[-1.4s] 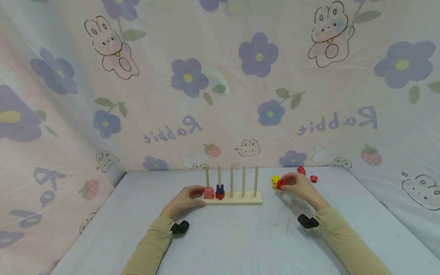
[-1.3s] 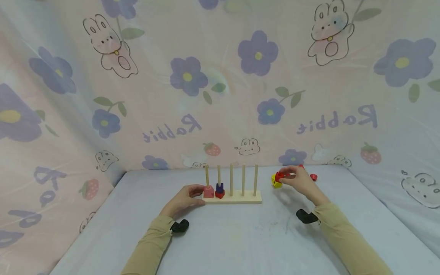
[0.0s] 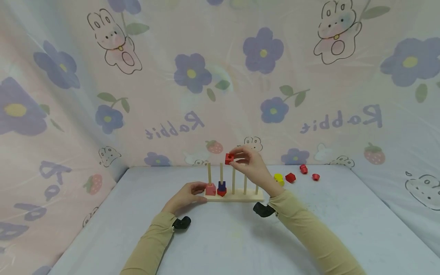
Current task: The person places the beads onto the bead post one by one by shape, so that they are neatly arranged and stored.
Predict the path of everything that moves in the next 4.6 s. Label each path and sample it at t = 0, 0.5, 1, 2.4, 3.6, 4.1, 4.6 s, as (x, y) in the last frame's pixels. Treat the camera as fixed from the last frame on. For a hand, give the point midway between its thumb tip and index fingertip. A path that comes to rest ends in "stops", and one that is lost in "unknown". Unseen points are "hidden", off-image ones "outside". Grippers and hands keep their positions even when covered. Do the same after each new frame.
red faceted bead: (230, 159) (223, 160) (221, 171) (222, 181) stops
right hand: (232, 159) (224, 160) (224, 167) (241, 188) (281, 178) stops

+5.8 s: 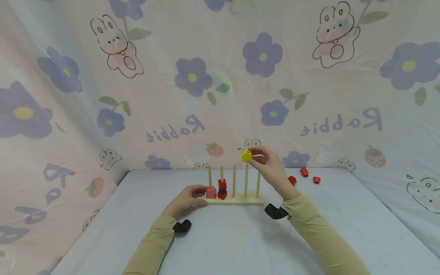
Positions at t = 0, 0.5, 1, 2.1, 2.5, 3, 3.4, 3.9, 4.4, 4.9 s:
yellow faceted bead: (247, 157) (236, 160) (235, 166) (234, 186) (234, 194) stops
right hand: (250, 156) (239, 160) (238, 164) (238, 185) (239, 192) (241, 192) (252, 194) (279, 191) (286, 185) (280, 180)

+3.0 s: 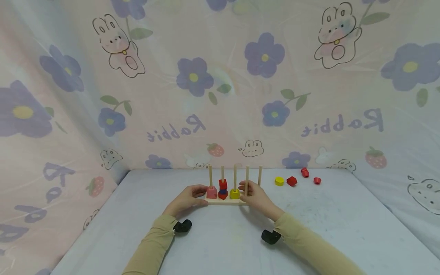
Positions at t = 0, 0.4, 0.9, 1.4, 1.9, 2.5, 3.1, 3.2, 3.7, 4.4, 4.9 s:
yellow faceted bead: (279, 181) (279, 181) (279, 181) (279, 181) (279, 181) (276, 182) (275, 185) (275, 186) (274, 189) (276, 171) (253, 156)
right hand: (242, 192) (253, 194) (280, 192) (287, 186) (281, 180) (277, 181) (278, 187) (277, 188) (275, 191) (277, 170) (255, 156)

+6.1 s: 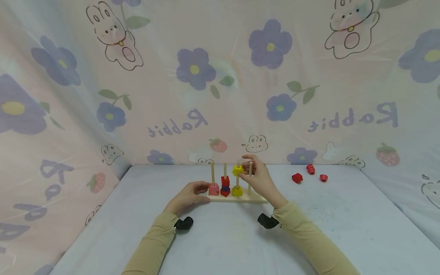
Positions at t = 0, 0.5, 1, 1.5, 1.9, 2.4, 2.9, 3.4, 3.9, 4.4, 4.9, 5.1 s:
yellow faceted bead: (238, 170) (237, 183) stops
red faceted bead: (297, 178) (297, 178) (297, 178) (297, 178) (297, 178) (297, 178) (297, 178) (294, 172) (282, 154) (258, 149) (243, 156) (241, 158)
right hand: (242, 168) (243, 178) (248, 182) (280, 187) (306, 178) (302, 178) (302, 179) (297, 170) (284, 153) (261, 149) (244, 156) (242, 158)

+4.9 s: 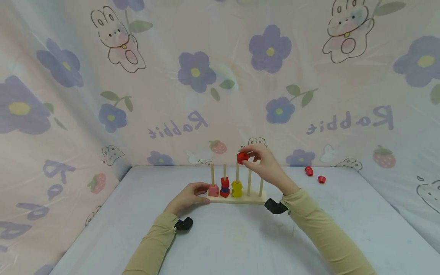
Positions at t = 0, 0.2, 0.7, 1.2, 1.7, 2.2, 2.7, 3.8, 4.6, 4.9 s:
red faceted bead: (243, 157) (240, 159) (238, 163) (237, 175) (237, 179) stops
red dome-shaped bead: (322, 180) (322, 180) (322, 180) (322, 180) (322, 180) (322, 180) hidden (319, 179) (317, 183) (304, 171)
right hand: (244, 158) (242, 159) (238, 162) (242, 167) (244, 167) (258, 161) (302, 157) (324, 182) (319, 185) (306, 174)

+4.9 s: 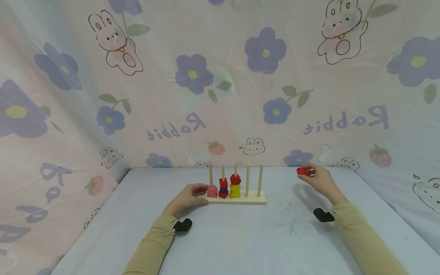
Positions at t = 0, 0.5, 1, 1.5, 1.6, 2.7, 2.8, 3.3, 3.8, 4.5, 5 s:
red dome-shaped bead: (302, 171) (275, 159) (252, 159) (248, 164) (248, 165) (246, 195) stops
right hand: (303, 174) (275, 161) (251, 161) (248, 166) (248, 168) (250, 194) (252, 193) (297, 178) (309, 173) (308, 177) (304, 181)

